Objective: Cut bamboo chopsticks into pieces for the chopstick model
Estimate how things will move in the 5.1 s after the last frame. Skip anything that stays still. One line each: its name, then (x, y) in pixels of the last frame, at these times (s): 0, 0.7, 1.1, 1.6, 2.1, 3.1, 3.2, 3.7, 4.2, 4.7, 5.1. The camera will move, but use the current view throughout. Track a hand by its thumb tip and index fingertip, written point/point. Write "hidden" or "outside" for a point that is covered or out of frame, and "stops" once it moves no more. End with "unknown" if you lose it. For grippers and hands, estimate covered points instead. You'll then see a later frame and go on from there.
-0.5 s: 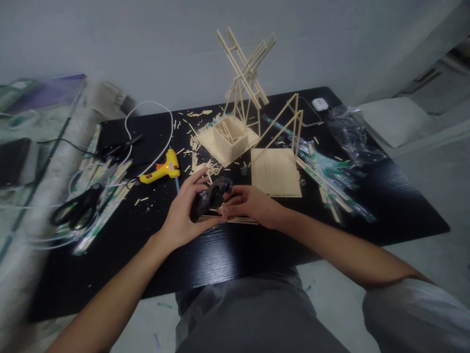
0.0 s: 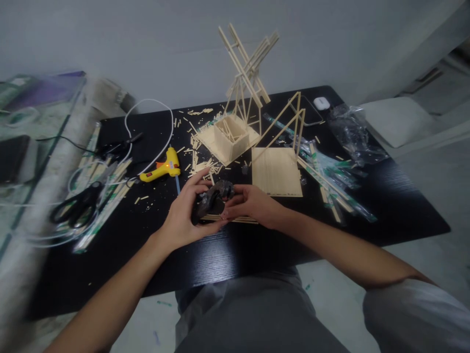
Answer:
black cutting pliers: (211, 197) (211, 205) (208, 205) (207, 200) (207, 201) (191, 182) stops
short bamboo chopstick piece: hidden hidden (222, 209) (222, 203) (222, 204) (216, 193) (217, 191) (215, 192) (218, 188) stops
left hand: (225, 221)/(214, 191) (226, 224)/(213, 193) (228, 228)/(213, 195) (227, 227)/(215, 189) (224, 228)/(214, 187) (222, 205)/(207, 198) (222, 206)/(209, 197) (219, 205)/(207, 195) (221, 206)/(209, 197) (220, 206)/(210, 197) (221, 211)/(211, 199)
right hand: (221, 217)/(223, 200) (221, 220)/(224, 209) (221, 222)/(223, 215) (219, 220)/(219, 208) (217, 223)/(224, 211) (217, 213)/(225, 205) (217, 214)/(227, 204) (216, 224)/(219, 211) (217, 219)/(216, 216) (216, 221)/(215, 217) (216, 224)/(214, 220)

